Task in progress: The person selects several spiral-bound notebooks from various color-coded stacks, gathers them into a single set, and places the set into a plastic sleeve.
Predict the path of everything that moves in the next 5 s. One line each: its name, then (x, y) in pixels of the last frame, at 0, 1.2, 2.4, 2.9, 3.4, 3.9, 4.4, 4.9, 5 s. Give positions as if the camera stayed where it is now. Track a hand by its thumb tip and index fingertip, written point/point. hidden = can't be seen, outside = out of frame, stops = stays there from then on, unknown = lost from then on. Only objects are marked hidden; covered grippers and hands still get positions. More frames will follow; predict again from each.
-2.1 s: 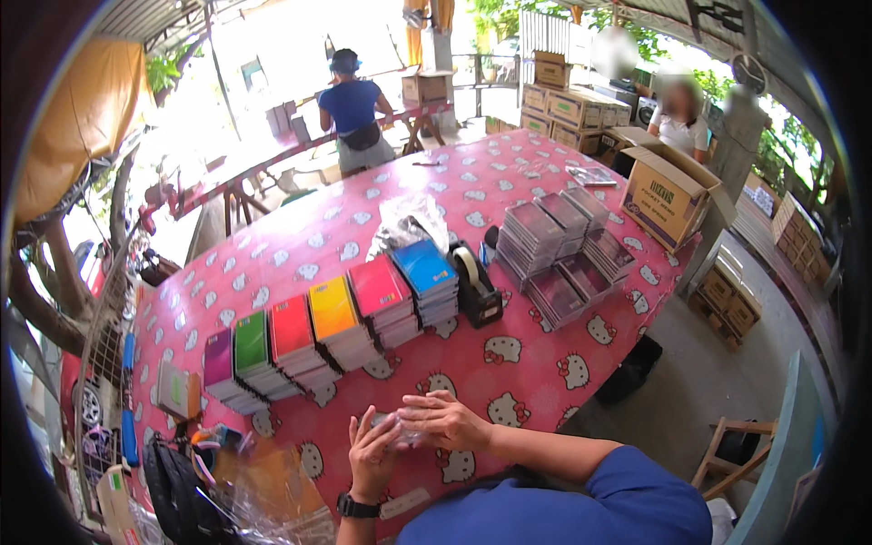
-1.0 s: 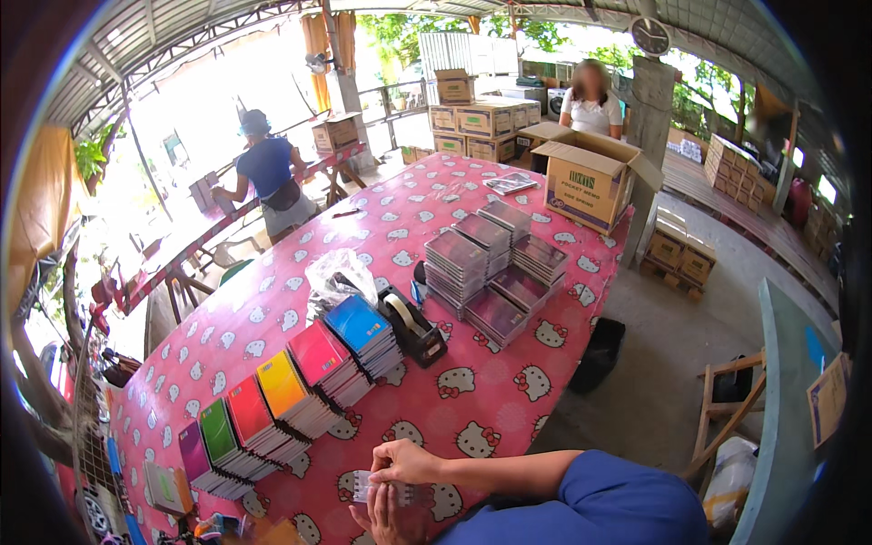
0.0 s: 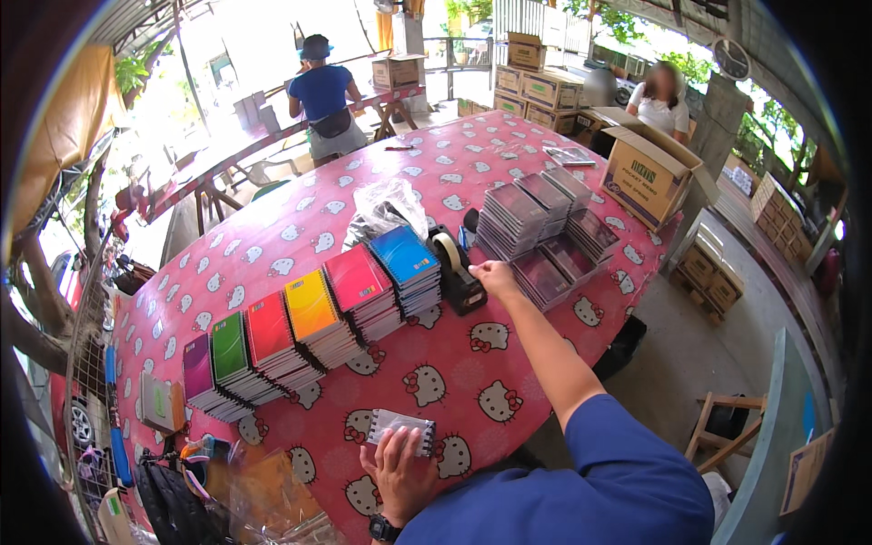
plastic-wrapped notebook pack: (402, 435) (402, 432) (454, 394) (574, 241) (569, 248) stops
clear plastic wrapping sheet: hidden hidden hidden hidden hidden (281, 511) (375, 416) (403, 404) (399, 403)
left hand: (432, 461)/(416, 434) (440, 460)/(422, 426) (444, 381)/(393, 352) (319, 463)/(309, 449) (302, 517)/(285, 511) (288, 517)/(282, 515) (393, 424)/(372, 406) (387, 438)/(353, 415) (388, 444)/(354, 422)
right hand: (469, 267)/(475, 270) (407, 426)/(420, 400) (459, 429)/(464, 369) (571, 258)/(589, 237) (592, 270)/(585, 271) (448, 377)/(446, 377) (405, 392)/(401, 375) (432, 407)/(422, 376) (435, 405)/(426, 373)

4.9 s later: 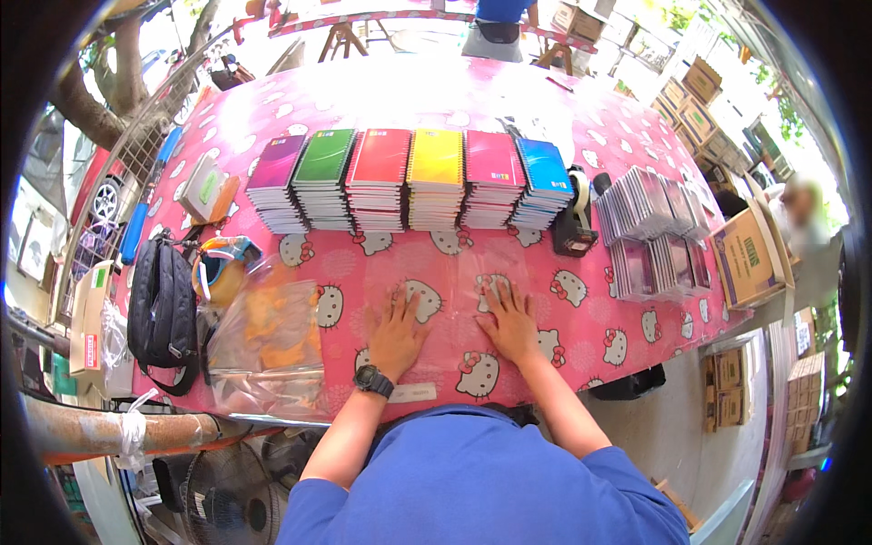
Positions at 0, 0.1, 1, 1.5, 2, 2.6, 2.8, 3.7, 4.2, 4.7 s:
purple spiral notebook: (277, 162) (277, 162) (285, 155) (279, 174) (452, 303) (450, 305) (449, 306) hidden hidden hidden
green spiral notebook: (326, 157) (326, 157) (326, 157) (326, 157) (326, 157) (322, 167) (341, 170) (448, 307) (433, 319) hidden
red spiral notebook: (380, 157) (380, 157) (380, 157) (380, 157) (380, 157) (380, 157) (382, 156) (390, 152) (464, 289) (452, 307)
left hand: (426, 325)/(408, 285) (422, 332)/(404, 292) (464, 322)/(459, 292) (398, 284)/(378, 257) (455, 309)/(449, 298) (444, 308)/(439, 287) (441, 306)/(438, 291) (439, 309)/(436, 298) (433, 295)/(439, 293) (438, 306)/(433, 297)
right hand: (481, 320)/(490, 286) (486, 320)/(495, 285) (259, 199)/(253, 191) (297, 140)/(296, 127) (341, 199)/(336, 181) (314, 155)/(308, 150) (378, 150)/(366, 137) (367, 185)/(350, 180) (474, 254)/(464, 246) (445, 185)/(445, 176)

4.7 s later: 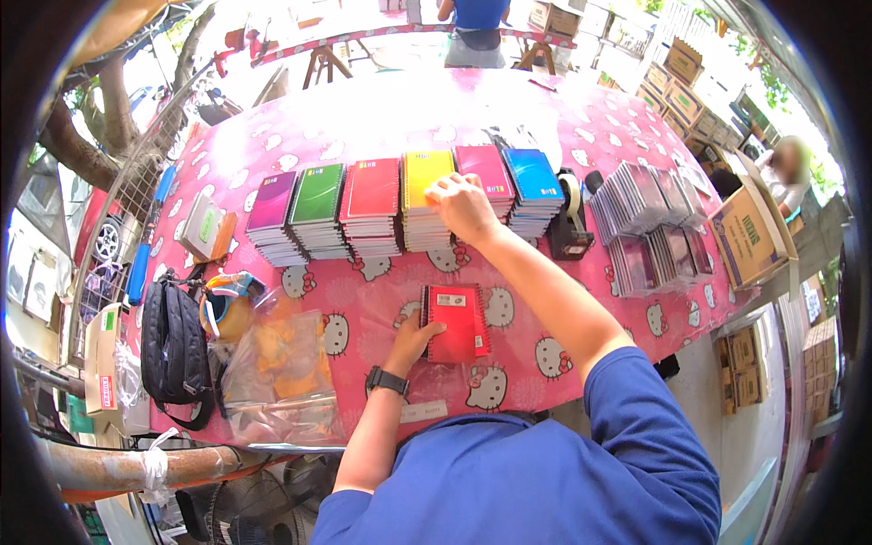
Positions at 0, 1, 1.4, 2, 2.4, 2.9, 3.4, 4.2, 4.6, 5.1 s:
yellow spiral notebook: (428, 178) (467, 327) (461, 323) (455, 324) (457, 325) (482, 337) hidden hidden hidden hidden
pink spiral notebook: (484, 172) (484, 172) (484, 172) (478, 173) (495, 198) (456, 327) (440, 319) (445, 334) hidden hidden
blue spiral notebook: (533, 174) (533, 174) (533, 174) (533, 174) (533, 174) (533, 174) (533, 174) (460, 298) (464, 338) (458, 343)
left hand: (441, 323)/(436, 314) (459, 344)/(448, 309) (459, 325)/(443, 298) (446, 318)/(434, 314) (440, 316)/(437, 315) (452, 331)/(435, 297) (445, 321)/(422, 296) (430, 308)/(431, 304) (459, 353)/(434, 300) (462, 349)/(433, 305)
right hand: (437, 204)/(435, 196) (473, 337)/(472, 307) (462, 325)/(464, 293) (479, 207)/(472, 190) (532, 187)/(530, 176) (461, 305)/(472, 259) (511, 235)/(510, 218) (473, 331)/(474, 313) (468, 355)/(473, 295) (458, 347)/(467, 303)

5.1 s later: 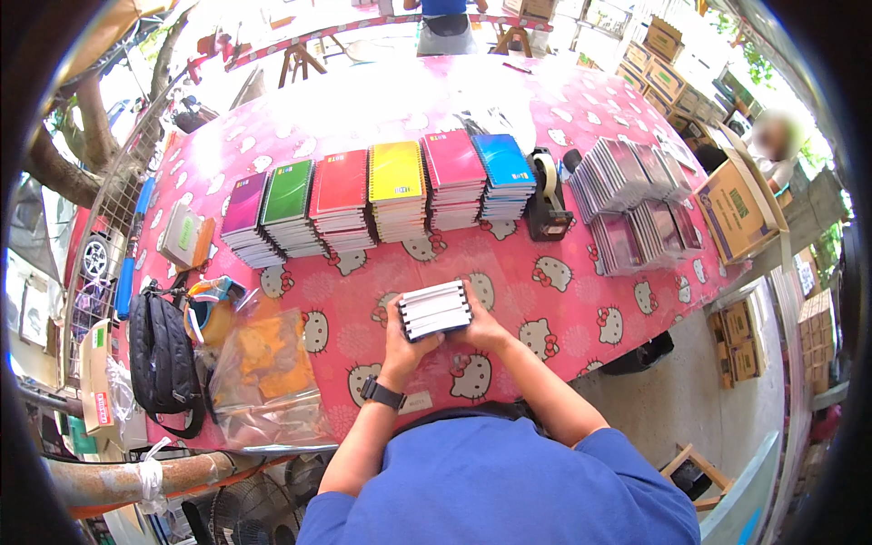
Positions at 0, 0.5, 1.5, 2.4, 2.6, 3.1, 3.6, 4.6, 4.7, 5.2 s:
clear plastic wrapping sheet: (447, 341) (447, 341) (428, 304) (416, 304) (411, 301) (399, 316) (417, 307) (416, 288) (418, 289) (431, 302)
blue spiral notebook: (439, 331) (422, 308) (419, 298) (420, 302) (413, 299) (419, 305) (424, 305) (420, 296) (421, 297) (428, 303)
left hand: (443, 338)/(411, 294) (426, 303)/(408, 288) (426, 297)/(397, 285) (397, 297)/(392, 290) (393, 300)/(378, 293) (379, 335)/(372, 324) (400, 319)/(398, 303) (433, 327)/(419, 285) stops
right hand: (439, 336)/(447, 290) (462, 301)/(468, 261) (430, 356)/(425, 348) (431, 304)/(444, 271) (426, 310)/(424, 274) (419, 309)/(412, 296) (413, 296)/(420, 296) (428, 349)/(421, 270) (427, 349)/(421, 268) (549, 201)/(572, 184)

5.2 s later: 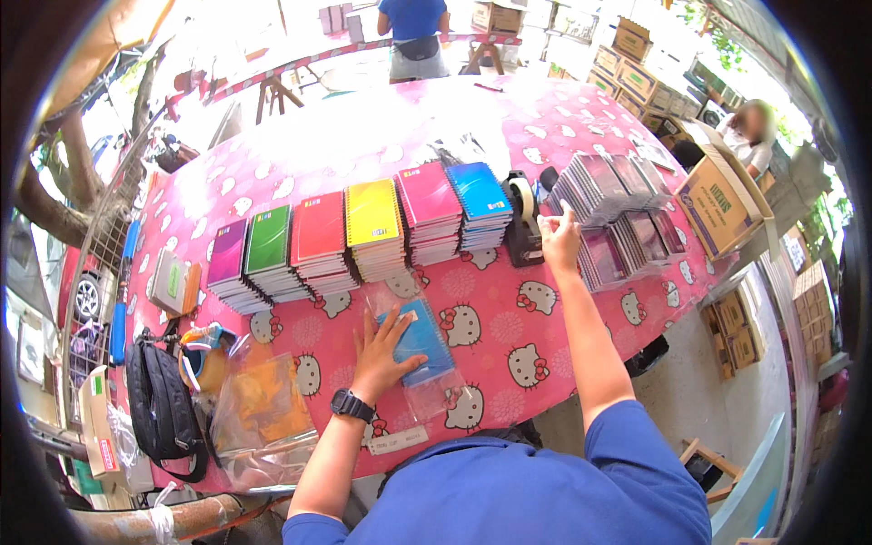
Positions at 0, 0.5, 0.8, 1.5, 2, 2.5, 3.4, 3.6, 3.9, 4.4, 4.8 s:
clear plastic wrapping sheet: (416, 346) (420, 345) (420, 346) (420, 343) (424, 328) (423, 344) (421, 353) (423, 358) (424, 350) stops
blue spiral notebook: (416, 342) (422, 341) (418, 341) (419, 339) (423, 317) (420, 332) (422, 346) (422, 350) (424, 343) stops
left hand: (426, 363)/(410, 316) (428, 361)/(413, 315) (424, 362)/(409, 315) (387, 364)/(372, 336) (437, 368)/(399, 316) (427, 385)/(378, 337) (416, 414)/(412, 363) (414, 420)/(426, 367) (413, 412)/(424, 365) (421, 405)/(427, 365) (421, 404)/(431, 362)
right hand: (529, 226)/(551, 206) (545, 256)/(556, 248) (440, 299)/(445, 290) (465, 358)/(455, 332) (441, 367)/(434, 317) (463, 370)/(457, 323) (483, 387)/(435, 379) (481, 393)/(434, 382) (442, 330)/(434, 323) (540, 221)/(546, 224) (504, 266)/(506, 272)

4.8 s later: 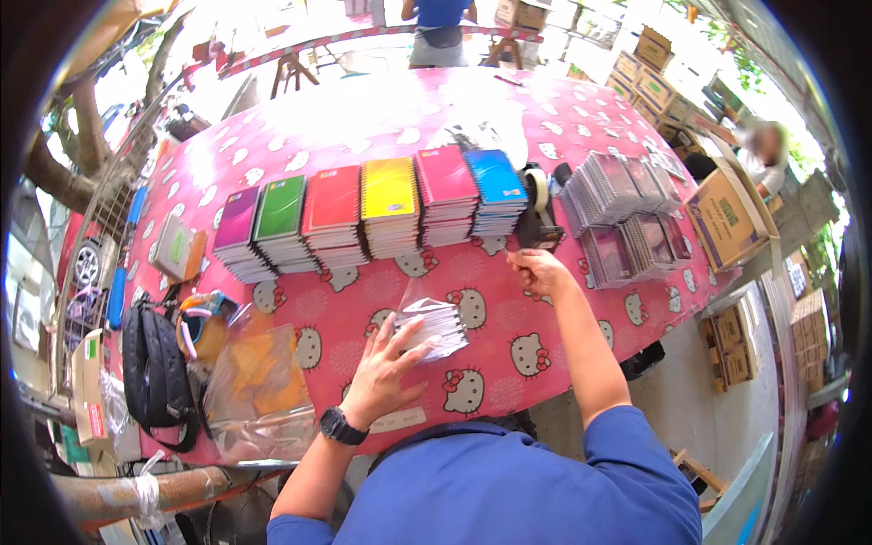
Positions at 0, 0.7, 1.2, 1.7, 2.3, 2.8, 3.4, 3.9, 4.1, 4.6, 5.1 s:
clear plastic wrapping sheet: (431, 326) (431, 325) (426, 323) (430, 332) (426, 339) (424, 340) (429, 338) (425, 340) (423, 346) (442, 299) (424, 337)
blue spiral notebook: (431, 320) (431, 319) (426, 323) (429, 326) (428, 333) (426, 334) (431, 332) (425, 336) (425, 341) (447, 289) (424, 329)
left hand: (422, 385)/(436, 341) (427, 370)/(429, 330) (437, 355)/(394, 296) (431, 345)/(427, 330) (454, 377)/(440, 339) (455, 387)/(440, 339) (450, 383)/(440, 334) (448, 378)/(444, 324) (440, 382)/(445, 321) (423, 351)/(371, 289) (423, 376)/(353, 304)
right hand: (513, 254)/(515, 259) (470, 342)/(471, 319) (435, 319)/(432, 311) (435, 355)/(444, 330) (443, 301)/(444, 303) (552, 212)/(557, 215) (436, 314)/(450, 313) (425, 321)/(434, 309) (417, 325)/(423, 327) (460, 364)/(442, 310) (458, 370)/(456, 292)

